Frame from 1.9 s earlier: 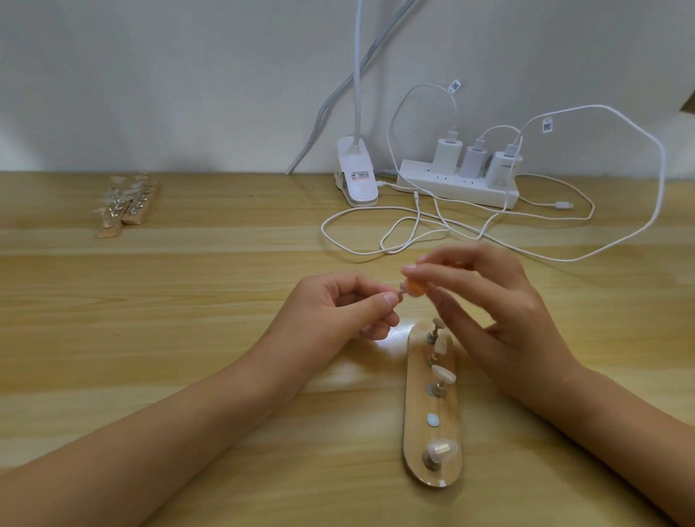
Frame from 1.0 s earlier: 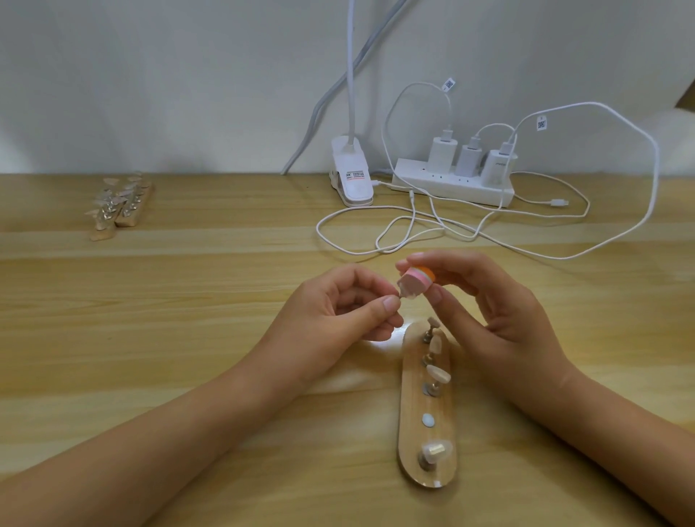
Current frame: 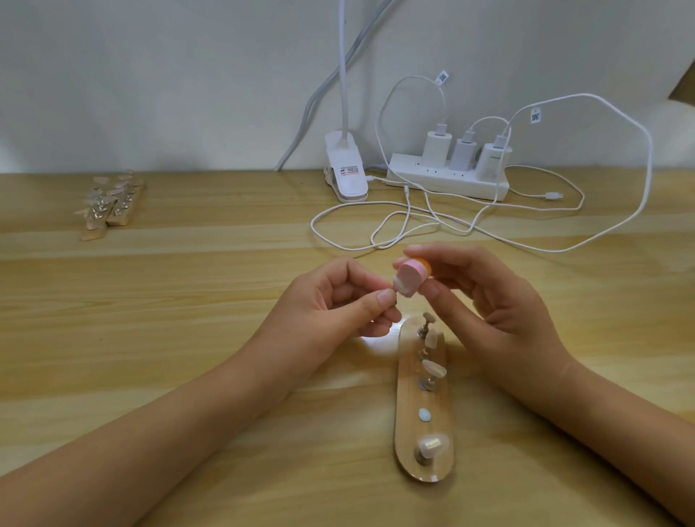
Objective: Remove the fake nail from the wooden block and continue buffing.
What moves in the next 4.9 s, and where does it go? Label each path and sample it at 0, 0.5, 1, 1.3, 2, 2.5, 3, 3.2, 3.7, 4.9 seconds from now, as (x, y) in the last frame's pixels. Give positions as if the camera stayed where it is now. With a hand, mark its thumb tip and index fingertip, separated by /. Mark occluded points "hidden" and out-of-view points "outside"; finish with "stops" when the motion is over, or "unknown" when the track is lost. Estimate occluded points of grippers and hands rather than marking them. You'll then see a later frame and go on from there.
orange and pink nail buffer: (413, 275) (408, 278) (412, 280) (410, 285) (402, 296) (405, 285) (436, 246) (436, 249) (438, 247) (464, 232)
small fake nail on metal stand: (396, 287) (399, 289) (397, 285) (393, 286) (392, 285) (390, 284) (393, 287) (412, 291) (451, 409) (446, 405)
large fake nail on metal stand: (430, 447) (430, 447) (430, 447) (430, 447) (430, 447) (430, 447) (430, 447) (430, 447) (430, 447) (463, 462)
left hand: (390, 301)/(389, 295) (392, 303)/(389, 300) (388, 301)/(387, 296) (388, 297)/(385, 293) (386, 294)/(392, 295) (384, 295)/(386, 297) (383, 301)/(392, 297) (406, 310)/(410, 296) (436, 409)/(441, 397) (456, 447)/(454, 447)
right hand: (420, 284)/(407, 251) (416, 286)/(400, 256) (418, 287)/(401, 261) (419, 288)/(401, 256) (416, 296)/(394, 274) (417, 288)/(398, 272) (437, 259)/(425, 228) (435, 262)/(426, 233) (435, 257)/(427, 233) (460, 236)/(459, 212)

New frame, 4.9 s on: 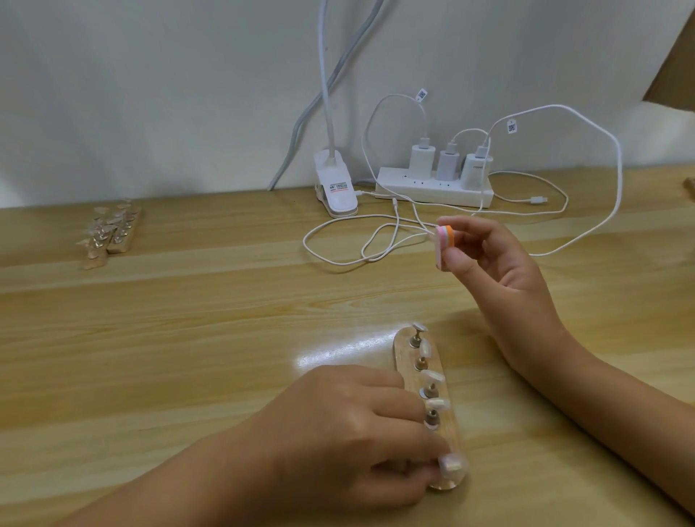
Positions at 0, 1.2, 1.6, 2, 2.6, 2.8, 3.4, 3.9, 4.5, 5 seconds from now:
orange and pink nail buffer: (444, 243) (388, 302) (392, 296) (392, 292) (390, 306) (390, 306) (394, 292) (402, 287) (396, 288) (391, 293)
large fake nail on metal stand: (451, 465) (377, 311) (383, 307) (381, 303) (382, 304) (382, 304) (383, 304) (382, 298) (384, 301) (377, 300)
left hand: (444, 451)/(444, 451) (382, 313)/(392, 311) (386, 313)/(386, 321) (384, 312)/(387, 314) (377, 310)/(380, 316) (378, 310)/(382, 316) (382, 315)/(388, 313) stops
right hand: (441, 248)/(438, 225) (400, 303)/(382, 280) (399, 302)/(380, 279) (403, 301)/(385, 278) (396, 311)/(381, 284) (397, 310)/(381, 284) (398, 301)/(383, 276) (400, 301)/(396, 268) (400, 298)/(387, 268) (393, 302)/(385, 277)

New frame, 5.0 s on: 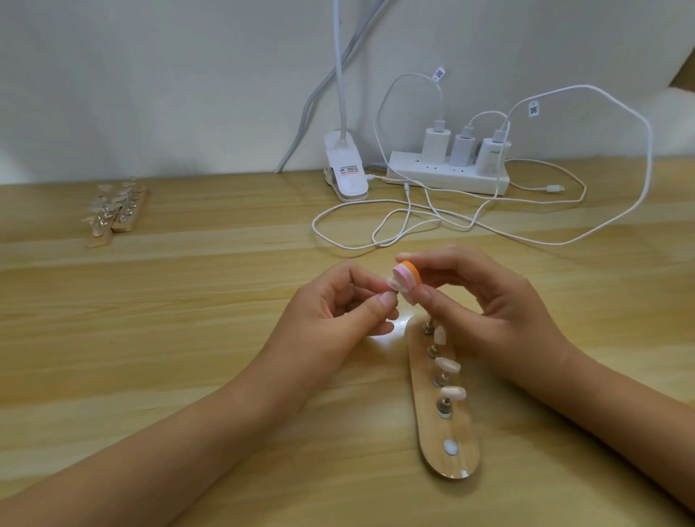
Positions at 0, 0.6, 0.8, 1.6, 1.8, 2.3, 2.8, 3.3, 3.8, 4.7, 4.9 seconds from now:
orange and pink nail buffer: (407, 277) (407, 281) (408, 280) (407, 281) (407, 280) (441, 266) (421, 275) (415, 272) (412, 281) (408, 277) (404, 286)
large fake nail on metal stand: (393, 284) (388, 279) (391, 280) (389, 280) (388, 278) (404, 293) (409, 300) (406, 290) (405, 300) (392, 286) (392, 286)
left hand: (394, 301)/(398, 298) (391, 295)/(393, 293) (394, 295)/(394, 294) (391, 297)/(393, 294) (389, 293)/(393, 291) (420, 310)/(413, 302) (413, 315)/(419, 309) (409, 309)/(412, 302) (412, 309)/(409, 308) (405, 303)/(395, 304) (399, 303)/(395, 305)
right hand: (409, 286)/(401, 260) (407, 290)/(403, 265) (407, 291)/(401, 263) (406, 289)/(402, 267) (407, 285)/(402, 265) (447, 260)/(433, 243) (445, 258)/(434, 253) (422, 272)/(401, 248) (408, 300)/(406, 252) (410, 300)/(416, 273) (407, 304)/(413, 276)

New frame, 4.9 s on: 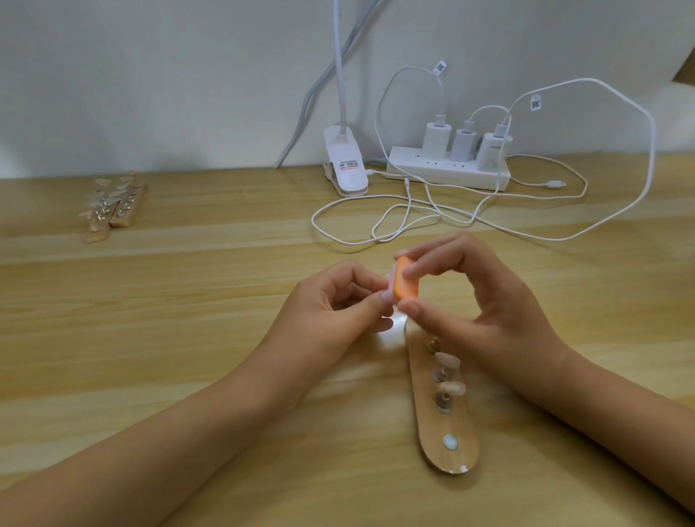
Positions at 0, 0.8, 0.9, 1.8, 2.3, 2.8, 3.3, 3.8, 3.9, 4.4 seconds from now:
orange and pink nail buffer: (404, 280) (413, 277) (412, 275) (416, 286) (419, 278) (411, 285) (413, 281) (419, 270) stops
large fake nail on metal stand: (392, 281) (394, 281) (404, 289) (419, 302) (412, 290) (413, 300) (413, 295) (411, 289) (406, 288) (403, 281)
left hand: (398, 298)/(394, 300) (401, 296)/(398, 298) (410, 301)/(405, 303) (419, 312)/(407, 311) (412, 307)/(411, 296) (414, 309)/(406, 309) (412, 303)/(406, 301) (408, 301)/(401, 299) (407, 298)/(400, 295) (401, 293)/(394, 293)
right hand: (407, 299)/(413, 270) (415, 290)/(420, 267) (419, 287)/(416, 269) (419, 279)/(425, 282) (424, 281)/(419, 253) (414, 291)/(417, 280) (421, 281)/(423, 275) (426, 275)/(430, 268) stops

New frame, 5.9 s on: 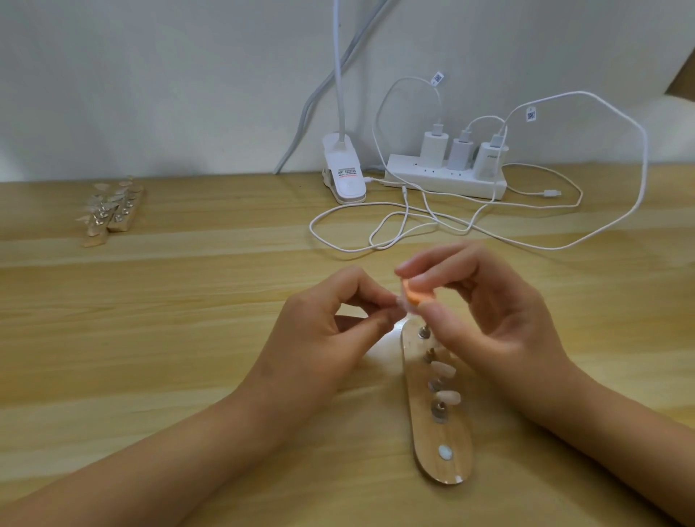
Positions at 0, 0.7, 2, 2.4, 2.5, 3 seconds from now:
orange and pink nail buffer: (417, 293) (426, 271) (407, 295) (429, 275) (413, 295) (439, 266)
large fake nail on metal stand: (404, 303) (412, 306) (395, 308) (402, 299) (397, 303) (388, 280)
left hand: (402, 315)/(397, 309) (402, 311)/(399, 310) (386, 311)/(383, 307) (387, 308)/(388, 302) (386, 307)/(386, 302) (385, 292)/(392, 279)
right hand: (418, 296)/(418, 284) (426, 280)/(428, 264) (410, 304)/(413, 282) (424, 291)/(433, 264) (413, 307)/(418, 274) (429, 283)/(433, 233)

